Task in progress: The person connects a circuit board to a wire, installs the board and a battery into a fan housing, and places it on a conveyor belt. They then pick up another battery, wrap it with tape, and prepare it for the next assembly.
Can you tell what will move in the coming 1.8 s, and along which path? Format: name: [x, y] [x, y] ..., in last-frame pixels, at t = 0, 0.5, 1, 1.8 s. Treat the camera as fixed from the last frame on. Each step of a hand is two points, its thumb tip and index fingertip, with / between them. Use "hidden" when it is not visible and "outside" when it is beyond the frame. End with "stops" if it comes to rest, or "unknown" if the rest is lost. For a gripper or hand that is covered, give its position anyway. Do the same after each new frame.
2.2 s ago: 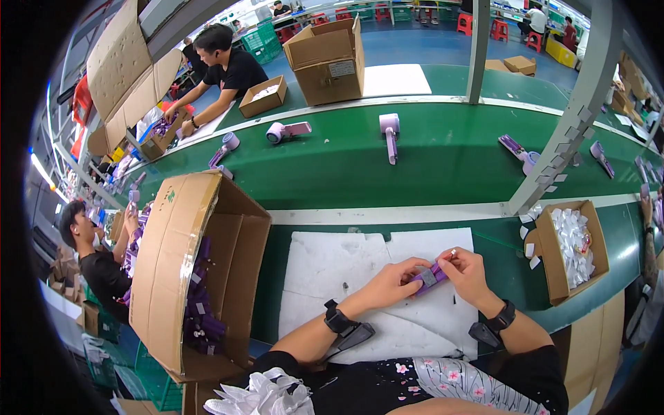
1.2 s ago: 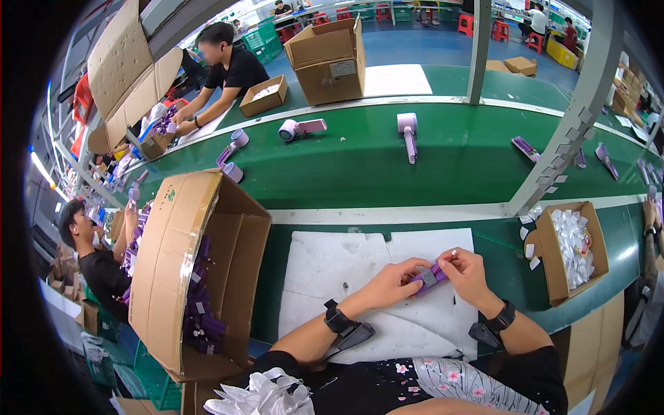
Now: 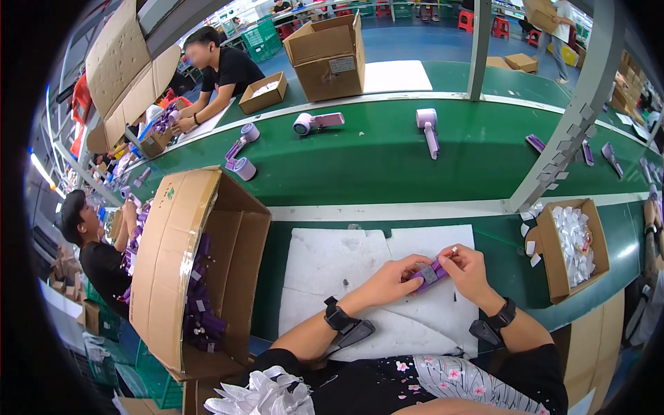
purple battery pack with gray tape: [428, 274] [434, 270] [437, 280] [450, 276]
lavender handheld fan housing: [317, 121] [317, 121] [328, 125] [350, 147]
left hand: [419, 280]/[431, 262] [418, 282]/[428, 254] [359, 139]/[348, 112] [351, 168]/[364, 157]
right hand: [441, 258]/[441, 258] [442, 246]/[432, 252] [440, 250]/[431, 258] [453, 249]/[444, 263]

